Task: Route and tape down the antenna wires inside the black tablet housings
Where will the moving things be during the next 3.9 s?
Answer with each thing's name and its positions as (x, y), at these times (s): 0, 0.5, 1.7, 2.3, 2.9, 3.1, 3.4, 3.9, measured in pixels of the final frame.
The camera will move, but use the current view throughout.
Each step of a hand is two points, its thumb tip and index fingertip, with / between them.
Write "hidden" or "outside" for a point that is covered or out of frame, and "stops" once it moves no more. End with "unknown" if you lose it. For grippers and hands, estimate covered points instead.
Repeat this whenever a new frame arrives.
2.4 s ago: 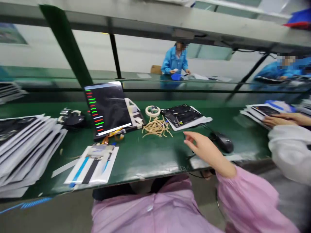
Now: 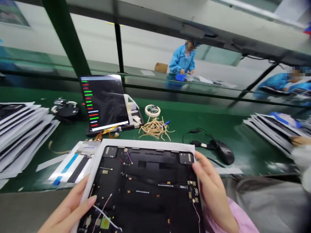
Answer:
black tablet housing on white sheet: (145, 193) (146, 167) (143, 169) stops
flat black flex cable: (156, 184) (156, 184) (170, 161) (182, 167) (192, 172) (184, 172) (173, 168) (156, 161)
left hand: (92, 192)/(94, 169) (112, 173)/(114, 158) (179, 159)/(177, 163) (174, 161)/(176, 167) (150, 130)/(149, 132) (143, 120)/(142, 119) (169, 163)/(163, 161) (146, 155)/(147, 156)
right hand: (195, 159)/(188, 149) (177, 147)/(176, 141) (183, 157)/(179, 155) (176, 166)/(172, 164) (208, 179)/(208, 185) (199, 178)/(198, 182) (169, 184)/(162, 176) (172, 170)/(170, 162)

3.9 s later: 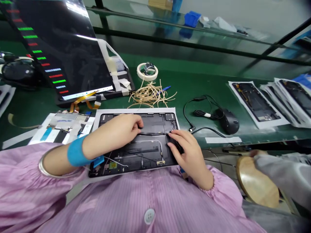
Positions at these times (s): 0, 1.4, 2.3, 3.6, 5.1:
left hand: (139, 128)/(141, 129) (144, 131)/(141, 126) (152, 126)/(148, 121) (143, 130)/(138, 126) (143, 132)/(139, 126)
right hand: (170, 143)/(168, 135) (175, 145)/(160, 133) (169, 143)/(165, 131) (174, 145)/(160, 133) (170, 145)/(161, 132)

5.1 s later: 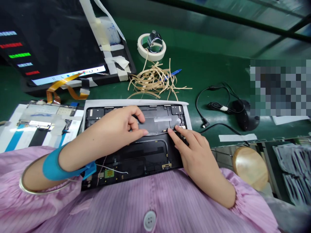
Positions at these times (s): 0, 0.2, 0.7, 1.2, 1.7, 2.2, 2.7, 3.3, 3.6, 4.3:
flat black flex cable: (155, 134) (154, 134) (154, 132) (153, 132) (154, 132) (152, 131) (146, 130) (141, 130) (141, 130) hidden
left hand: (148, 132)/(142, 123) (148, 130)/(142, 123) (147, 130)/(142, 122) (145, 129)/(142, 122) (145, 130)/(142, 124) (143, 130)/(143, 124) (140, 131)/(141, 121) (128, 129)/(131, 122) (123, 128)/(129, 122) (123, 128)/(128, 123)
right hand: (180, 145)/(169, 130) (182, 145)/(168, 130) (185, 146)/(167, 131) (183, 147)/(167, 131) (159, 160)/(165, 132) (149, 159)/(160, 130) (136, 165)/(148, 130) (141, 156)/(147, 130) (138, 158)/(145, 129) (123, 163)/(131, 129)

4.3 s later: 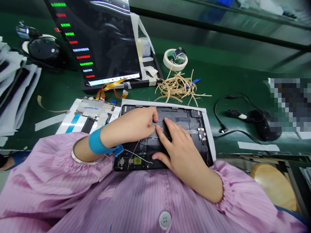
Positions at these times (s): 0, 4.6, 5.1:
right hand: (150, 156)/(157, 128) outside (265, 179)/(249, 159)

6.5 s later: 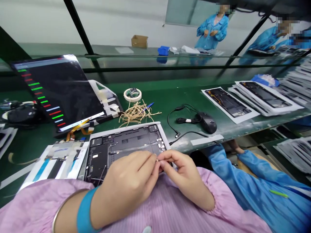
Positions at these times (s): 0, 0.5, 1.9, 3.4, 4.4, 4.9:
thin black antenna cable: (158, 161) (151, 164) (174, 187) (141, 152) (137, 159) (136, 158)
left hand: (158, 163)/(159, 161) (148, 165)/(152, 167) (146, 158)/(146, 163) (133, 148)/(139, 147) (148, 180)/(152, 170) (148, 178)/(151, 170)
right hand: (160, 163)/(156, 161) (154, 166)/(150, 165) (197, 197)/(202, 202) (150, 158)/(150, 157) stops

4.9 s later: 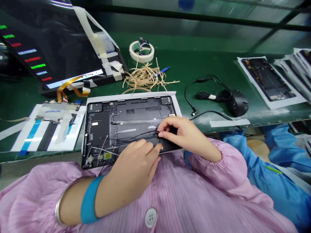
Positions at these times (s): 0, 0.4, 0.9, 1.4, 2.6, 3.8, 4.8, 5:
left hand: (157, 156)/(161, 148) (152, 155)/(160, 147) (152, 155)/(160, 142) (148, 153)/(159, 144) (148, 156)/(160, 142) (141, 135)/(139, 134) (135, 127)/(135, 126) (135, 127)/(135, 126)
right hand: (160, 133)/(159, 134) (159, 134)/(159, 134) (159, 133)/(159, 134) (161, 134)/(160, 136) (158, 130)/(158, 131) (158, 128)/(159, 130) (163, 138)/(155, 129) (162, 137)/(154, 128)

